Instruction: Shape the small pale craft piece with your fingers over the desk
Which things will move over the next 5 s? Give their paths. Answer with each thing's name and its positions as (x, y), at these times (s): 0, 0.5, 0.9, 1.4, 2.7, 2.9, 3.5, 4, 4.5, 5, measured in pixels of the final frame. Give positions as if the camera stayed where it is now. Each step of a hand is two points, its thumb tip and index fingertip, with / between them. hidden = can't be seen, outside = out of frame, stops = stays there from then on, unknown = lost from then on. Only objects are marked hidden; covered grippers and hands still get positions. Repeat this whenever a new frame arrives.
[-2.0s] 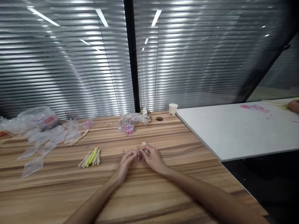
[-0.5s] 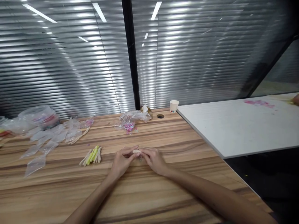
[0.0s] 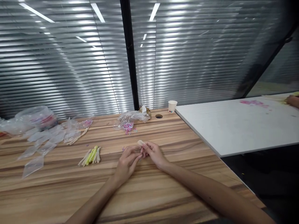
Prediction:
small pale craft piece: (141, 144) (139, 146) (134, 155) (135, 157) (134, 155) stops
left hand: (139, 157)/(144, 155) (136, 149)/(136, 156) (136, 150)/(134, 156) (136, 151)/(135, 157) (133, 148)/(134, 147) (135, 149)/(136, 149) (138, 154)/(137, 152) (138, 154)/(136, 151) stops
right hand: (143, 144)/(142, 150) (141, 146)/(140, 153) (140, 156)/(135, 158) (140, 158)/(136, 158) (141, 157)/(136, 156) (141, 156)/(137, 156) (140, 157)/(138, 157) (139, 157)/(137, 155) stops

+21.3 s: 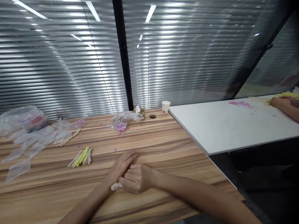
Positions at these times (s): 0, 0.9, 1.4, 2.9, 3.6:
small pale craft piece: (115, 186) (132, 145) (131, 145) (129, 149) (129, 150)
left hand: (137, 161)/(141, 160) (127, 155)/(130, 152) (128, 155)/(131, 151) (127, 155)/(130, 151) (128, 155)/(131, 153)
right hand: (121, 187)/(123, 183) (132, 149)/(130, 145) (132, 152)/(126, 151) (131, 153)/(127, 145) (130, 154)/(126, 146)

